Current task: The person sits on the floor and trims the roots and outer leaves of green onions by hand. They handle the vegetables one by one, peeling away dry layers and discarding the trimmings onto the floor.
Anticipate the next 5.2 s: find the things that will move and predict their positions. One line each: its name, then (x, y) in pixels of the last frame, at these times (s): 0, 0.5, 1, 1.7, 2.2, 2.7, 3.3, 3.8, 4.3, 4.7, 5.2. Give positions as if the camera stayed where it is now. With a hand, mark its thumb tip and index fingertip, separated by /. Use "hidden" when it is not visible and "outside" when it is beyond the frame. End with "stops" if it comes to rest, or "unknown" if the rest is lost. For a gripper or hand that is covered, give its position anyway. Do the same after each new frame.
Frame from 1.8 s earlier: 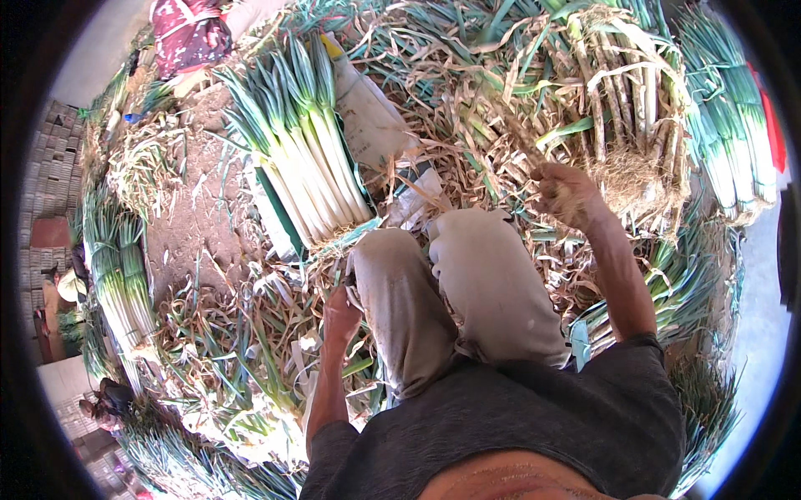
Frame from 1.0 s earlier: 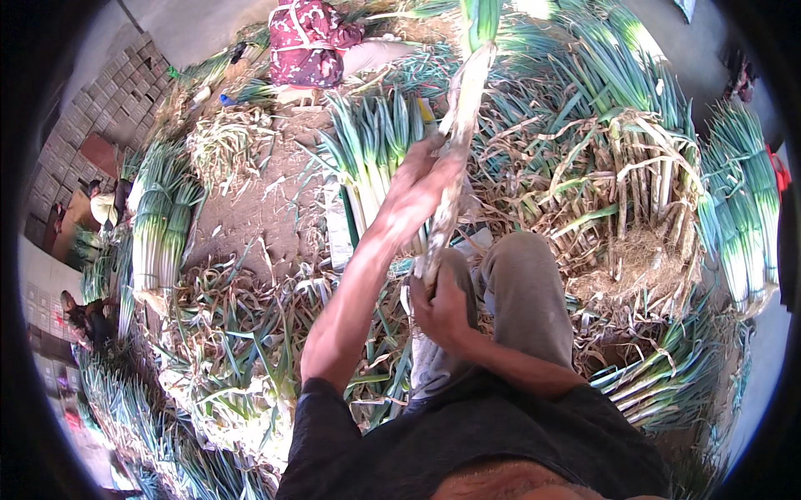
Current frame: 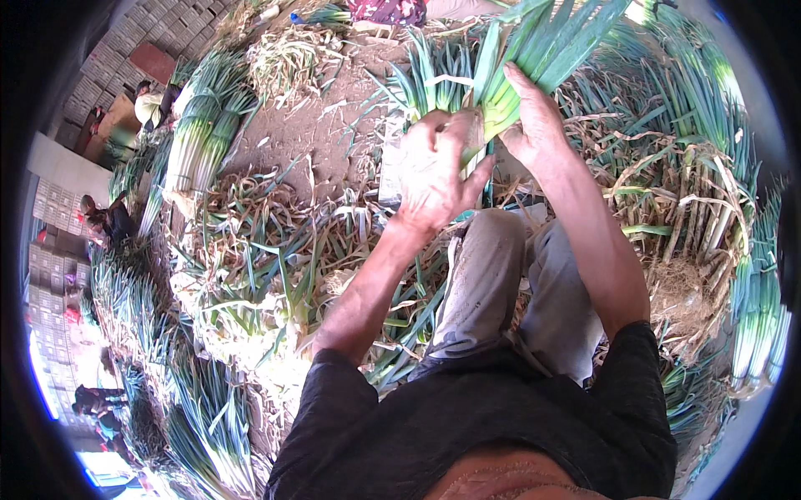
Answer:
green onion: (486, 125) (453, 152) (469, 163) (467, 171) (480, 173) (510, 171) (528, 176) (537, 168) (529, 157) (518, 139) (518, 149)
left hand: (482, 159)/(464, 116) (449, 178)/(443, 171) (387, 259)/(393, 251) (454, 146)/(457, 152) (443, 144)/(460, 149) (418, 194)/(414, 194) (379, 286)/(369, 294) (315, 362)/(310, 364) (493, 233)/(487, 201) (478, 200)/(473, 184) (461, 189)/(464, 197)
right hand: (510, 65)/(497, 64) (474, 95)/(472, 94) (497, 95)/(495, 95) (494, 85)/(467, 88) (519, 78)/(474, 83) (577, 73)/(535, 72) (597, 74)/(590, 82) (610, 58)/(601, 63) (579, 52)/(544, 54) (551, 63)/(533, 66) (541, 77)/(535, 82)

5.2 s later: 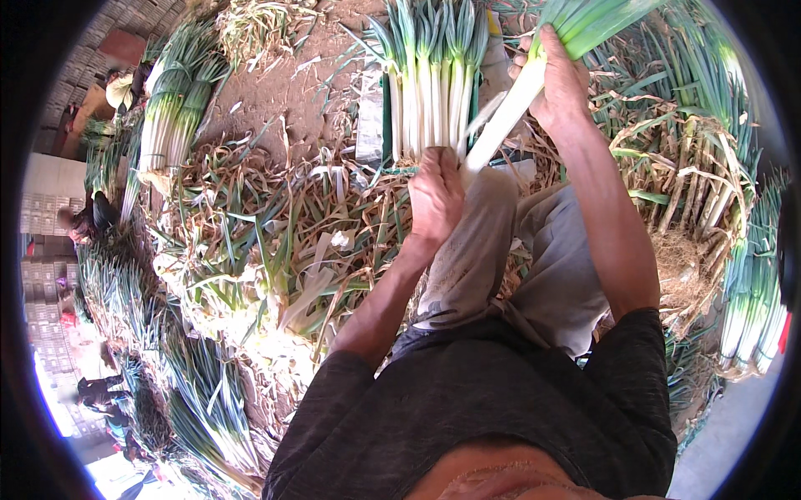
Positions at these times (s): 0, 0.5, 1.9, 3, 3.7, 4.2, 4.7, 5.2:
green onion: (513, 107) (505, 128) (525, 127) (500, 113) (466, 100) (415, 54) (433, 83) (433, 74)
left hand: (447, 153)/(451, 162) (385, 196)/(387, 210) (475, 179)/(471, 169) (421, 242)/(411, 220) (428, 224)/(419, 196) (414, 97)/(402, 67) (433, 144)/(424, 137) (416, 134)/(411, 132)
right hand: (543, 28)/(536, 34) (602, 29)/(566, 38) (622, 30)/(586, 36) (570, 17)/(555, 27) (486, 37)/outside (556, 67)/(553, 38) (614, 85)/(609, 59) (608, 171)/(604, 174)

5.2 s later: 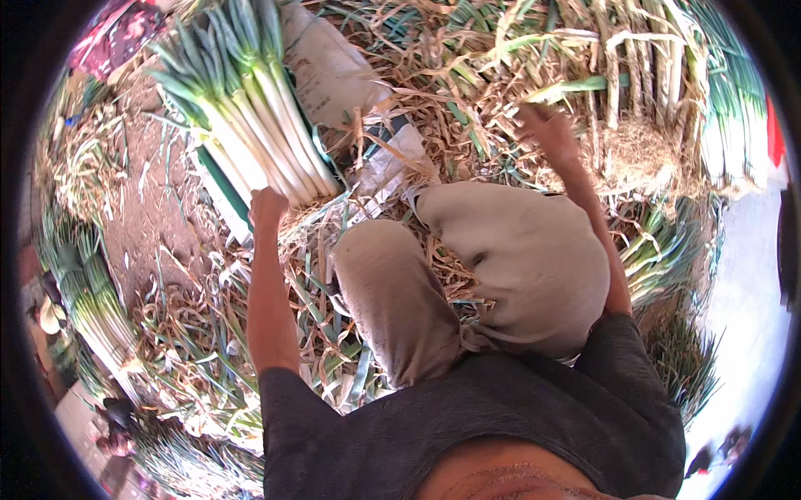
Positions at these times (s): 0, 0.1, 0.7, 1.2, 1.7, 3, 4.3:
green onion: hidden hidden (495, 114) (496, 136) (660, 286) outside (364, 475)
left hand: (280, 199)/(275, 198) (290, 215)/(285, 212) (378, 341)/(369, 328) (365, 329)/(362, 322) (329, 335)/(312, 314) (282, 499)/(256, 492) (364, 489)/(353, 489)
right hand: (524, 111)/(519, 114) (515, 147)/(514, 145) (523, 135)/(526, 117) (526, 186)/(534, 185) (750, 314)/(730, 313) unknown

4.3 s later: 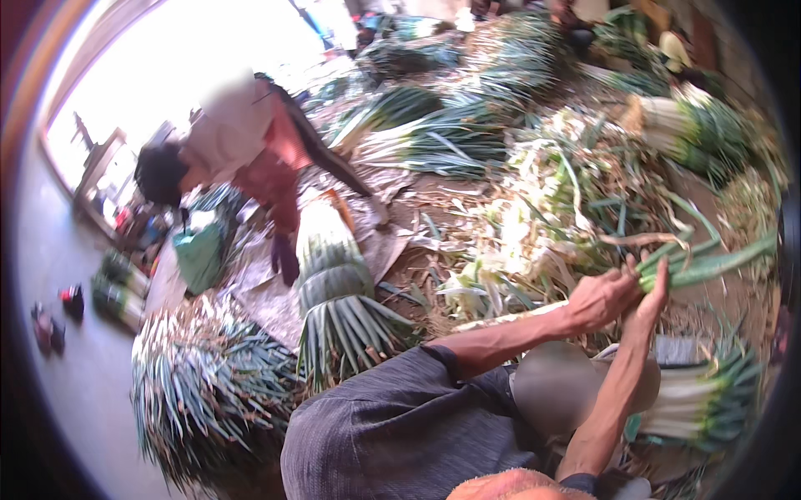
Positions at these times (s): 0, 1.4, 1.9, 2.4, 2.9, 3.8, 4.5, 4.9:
green onion: (613, 287) (598, 322) (597, 334) (599, 338) (622, 353) (629, 309) (643, 318) (634, 350)
left hand: (627, 289)/(627, 276) (522, 330)/(506, 318) (435, 331)/(430, 329) (394, 319)/(388, 318) (447, 315)/(443, 311) (624, 262)/(616, 257) (654, 301)/(654, 300) (583, 350)/(585, 338)
right hand: (658, 259)/(646, 252) (670, 295)/(670, 300) (682, 306)/(681, 311) (700, 323)/(694, 327) (695, 328)/(694, 321) (692, 291)/(688, 285) (690, 311)/(679, 296) (702, 347)/(693, 333)

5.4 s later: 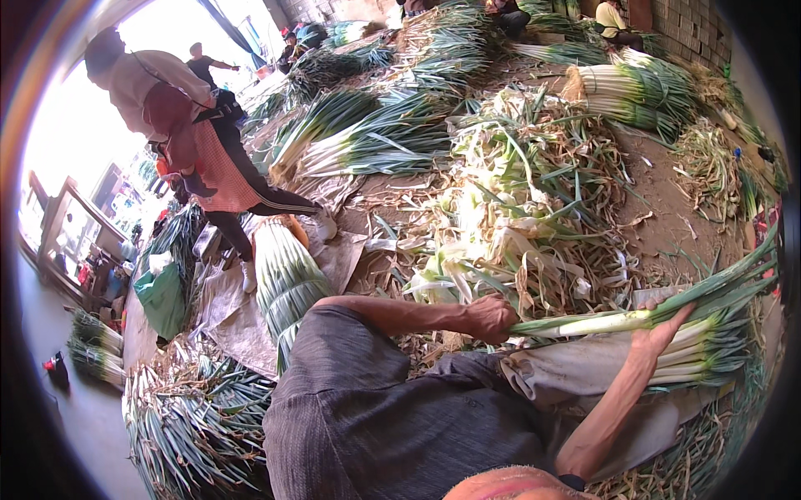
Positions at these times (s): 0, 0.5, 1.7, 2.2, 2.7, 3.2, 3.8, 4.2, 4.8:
green onion: (607, 322) (588, 328) (623, 377) (640, 357) (654, 339) (651, 334) (658, 348) (665, 359) (665, 375)
left hand: (503, 334)/(503, 327) (460, 346)/(454, 343) (372, 334)/(370, 332) (416, 272)/(414, 270) (639, 347)/(636, 331) (574, 360)/(571, 357) (593, 374)/(595, 367) (608, 369)/(600, 369) (606, 380)/(595, 377)
right hand: (695, 300)/(673, 295) (670, 295)/(646, 296) (740, 346)/(735, 351) unknown

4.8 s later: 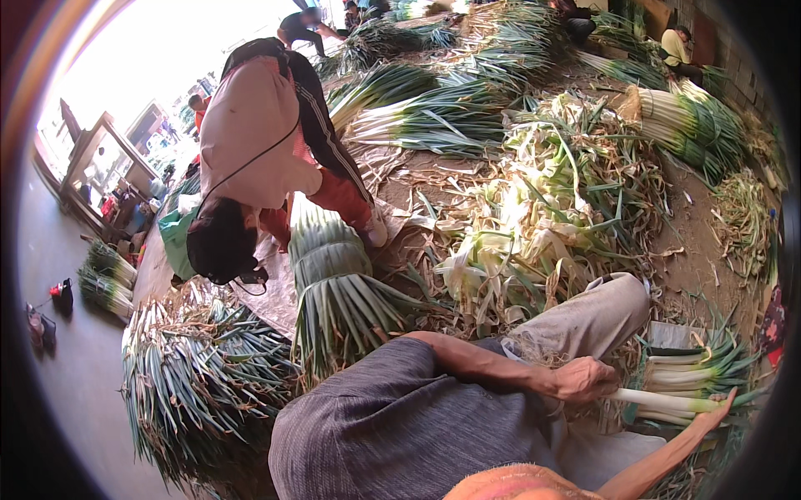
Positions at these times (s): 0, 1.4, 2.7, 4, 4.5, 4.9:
green onion: (663, 401) (664, 409) (681, 400) (670, 410) (662, 402) (674, 404)
left hand: (611, 390)/(602, 385) (559, 382)/(549, 387) (498, 197)/(506, 186) (426, 88)/(469, 175) (318, 105)/(420, 199) (172, 161)/(256, 242)
right hand: (736, 389)/(726, 395) (733, 404)/(729, 403) (726, 428)/(723, 425) (729, 394)/(719, 402) (721, 383)/(722, 381) (719, 377)/(727, 370)

